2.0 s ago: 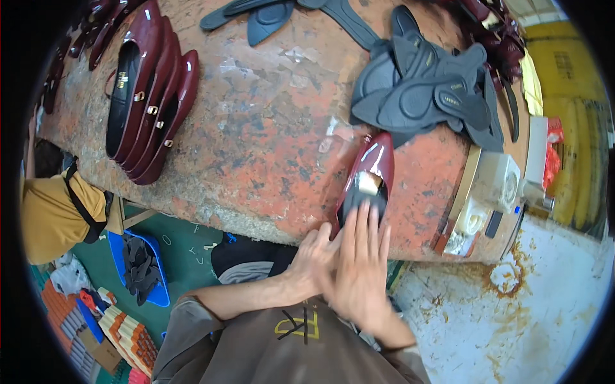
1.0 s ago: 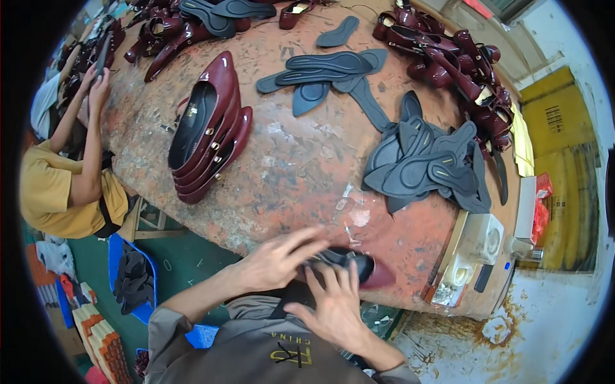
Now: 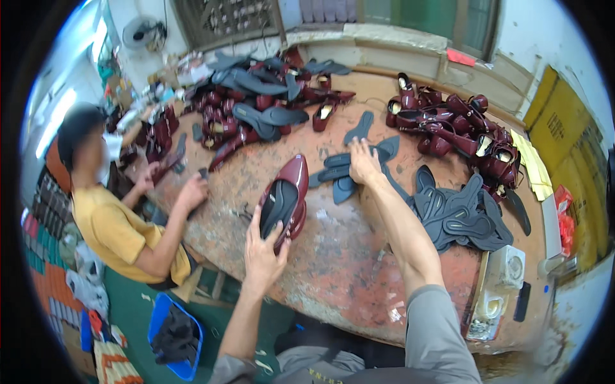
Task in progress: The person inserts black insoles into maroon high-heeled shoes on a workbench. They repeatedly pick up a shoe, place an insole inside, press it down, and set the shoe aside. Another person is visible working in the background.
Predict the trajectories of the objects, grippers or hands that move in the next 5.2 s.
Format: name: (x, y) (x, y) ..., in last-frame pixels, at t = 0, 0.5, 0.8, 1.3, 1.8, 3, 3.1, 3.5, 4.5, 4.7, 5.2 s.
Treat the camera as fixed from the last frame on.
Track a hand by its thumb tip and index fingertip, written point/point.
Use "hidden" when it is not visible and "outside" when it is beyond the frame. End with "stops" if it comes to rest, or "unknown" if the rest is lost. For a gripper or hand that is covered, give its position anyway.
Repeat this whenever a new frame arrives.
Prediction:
maroon pointed shoe: (284, 199) (263, 200) stops
maroon pointed shoe: hidden hidden hidden hidden hidden (350, 276) (353, 285) (375, 312) (380, 318) (381, 320) (413, 302)
black insole: (278, 209) (257, 209) stops
black insole: (356, 156) (375, 161) (427, 306) (403, 332) (400, 330) (411, 275) (421, 284) (389, 327) (380, 320) (380, 321) (405, 315)
left hand: (284, 244)/(278, 227) (359, 228)/(348, 201) (419, 184)/(418, 155) (476, 183)/(483, 145) (499, 187)/(489, 157) (333, 307)/(326, 284) (331, 319)/(328, 296) (350, 336)/(345, 307) (346, 340)/(344, 322) (351, 339)/(347, 322) (381, 352)/(392, 335)
right hand: (347, 167)/(348, 146) (378, 172)/(379, 171) (427, 304)/(428, 301) (402, 326)/(410, 333) (401, 329)/(410, 335) (417, 275)/(419, 266) (427, 280)/(429, 270) (395, 347)/(399, 333) (387, 333)/(410, 316) (386, 332)/(408, 318) (362, 358)/(398, 328)

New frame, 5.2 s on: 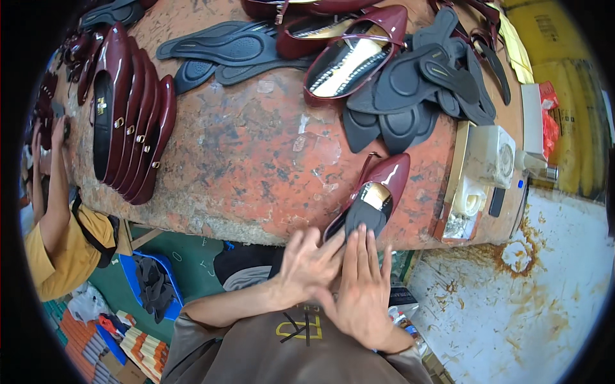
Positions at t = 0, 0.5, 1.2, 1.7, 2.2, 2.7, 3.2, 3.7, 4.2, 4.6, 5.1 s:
maroon pointed shoe: (373, 197) (372, 190) (384, 198) (334, 193) (195, 139) (185, 162) stops
maroon pointed shoe: (356, 56) (356, 56) (356, 56) (356, 56) (356, 56) (356, 56) (352, 71) (344, 216) (318, 217) (316, 215) (326, 217)
black insole: (363, 219) (354, 214) (335, 212) (320, 211) (192, 157) (182, 178) stops
black insole: hidden hidden hidden (189, 48) (208, 45) outside (372, 238) (351, 290) (324, 224) stops
left hand: (337, 264)/(348, 239) (348, 266)/(354, 240) (356, 254)/(354, 238) (320, 261)/(316, 242) (226, 204)/(203, 182) (225, 94)/(228, 77) (321, 127)/(318, 113) (322, 241)/(333, 218) (288, 250)/(265, 218) (290, 253)/(275, 229) (291, 249)/(275, 228)
right hand: (313, 285)/(355, 235) (325, 223)/(368, 183) (336, 216)/(378, 196) (333, 279)/(327, 244) (234, 66)/(244, 47) (337, 10)/(322, 9) (361, 250)/(383, 240) (367, 301)/(372, 285) (321, 244)/(315, 232) (319, 240)/(313, 230) (343, 224)/(371, 199)

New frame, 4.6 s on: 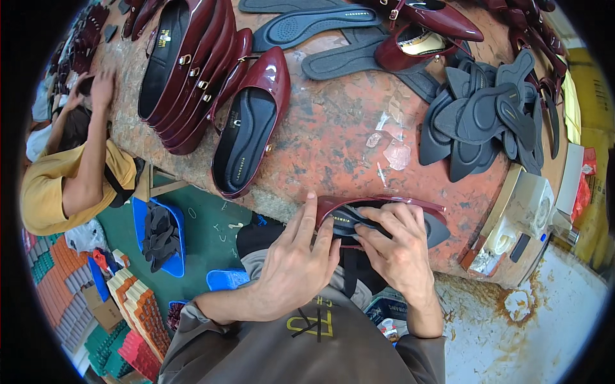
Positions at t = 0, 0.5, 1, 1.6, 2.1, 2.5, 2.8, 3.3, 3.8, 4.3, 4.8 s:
maroon pointed shoe: (171, 53) (171, 53) (171, 53) (171, 53) (171, 53) (171, 53) (171, 53) (162, 45) (126, 60) stops
maroon pointed shoe: (377, 217) (382, 220) (425, 200) (427, 197) (408, 209) (372, 186) (254, 102) (219, 93) (191, 88) stops
maroon pointed shoe: (428, 15) (428, 15) (428, 15) (428, 15) (428, 15) (428, 15) (428, 15) (428, 15) (428, 15) (428, 15) (448, 95)
black insole: (162, 58) (162, 58) (162, 58) (162, 58) (162, 58) (162, 58) (162, 58) (157, 60) (119, 74) stops
black insole: (382, 225) (379, 227) (412, 227) (428, 217) (396, 214) (359, 190) (250, 121) (210, 105) (181, 104) stops
black insole: (317, 25) (317, 25) (317, 25) (317, 25) (317, 25) (317, 25) (317, 25) (317, 25) (311, 32) (336, 62) (456, 291)
black insole: (286, 5) (286, 5) (286, 5) (286, 5) (286, 5) (286, 5) (286, 5) (286, 5) (286, 5) (303, 20) (310, 19)
stack of nested maroon shoes: (200, 84) (200, 84) (200, 84) (200, 84) (200, 84) (200, 84) (200, 84) (191, 79) (152, 84) stops
left hand: (332, 246)/(325, 219) (332, 241)/(322, 216) (378, 271)/(384, 247) (388, 265)/(393, 238) (361, 240)/(375, 211) (320, 204)/(327, 184) (274, 177)/(251, 167) (184, 131)/(161, 109) (218, 74)/(209, 42) (334, 2)/outside (387, 109)/(395, 97)
right hand: (364, 241)/(363, 229) (389, 231)/(423, 215) (369, 271)/(402, 238) (354, 237)/(418, 201) (357, 253)/(392, 213) (393, 270)/(415, 234) (286, 196)/(314, 148) (200, 154)/(245, 108) (345, 22)/(343, 13) (385, 105)/(386, 89) (458, 292)/(468, 286)

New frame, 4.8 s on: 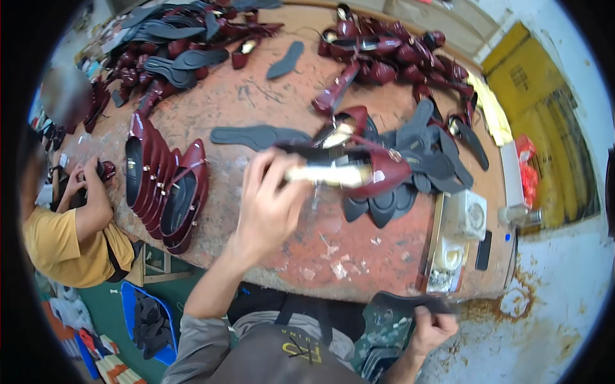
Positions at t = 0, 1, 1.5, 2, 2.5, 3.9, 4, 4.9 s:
maroon pointed shoe: (341, 170) (341, 277) (338, 276) (346, 278) (365, 252) (296, 222) (250, 200) (176, 196)
black insole: (413, 305) (342, 279) (337, 277) (340, 282) (358, 272) (284, 227) (240, 209) (173, 206)
black insole: (259, 136) (259, 136) (259, 136) (259, 136) (259, 136) (259, 136) (259, 136) (348, 267)
left hand: (303, 193)/(304, 184) (303, 297)/(288, 261) (309, 301)/(296, 275) (312, 302)/(298, 280) (344, 313)/(349, 295) (270, 257)/(266, 236) (239, 241)/(225, 219) (326, 162)/(316, 144)
right hand: (418, 306)/(424, 298) (340, 294)/(336, 284) (328, 291)/(324, 282) (348, 285)/(372, 268) (331, 310)/(354, 279) (356, 241)/(354, 232) (325, 192)/(322, 180) (368, 303)/(366, 279)

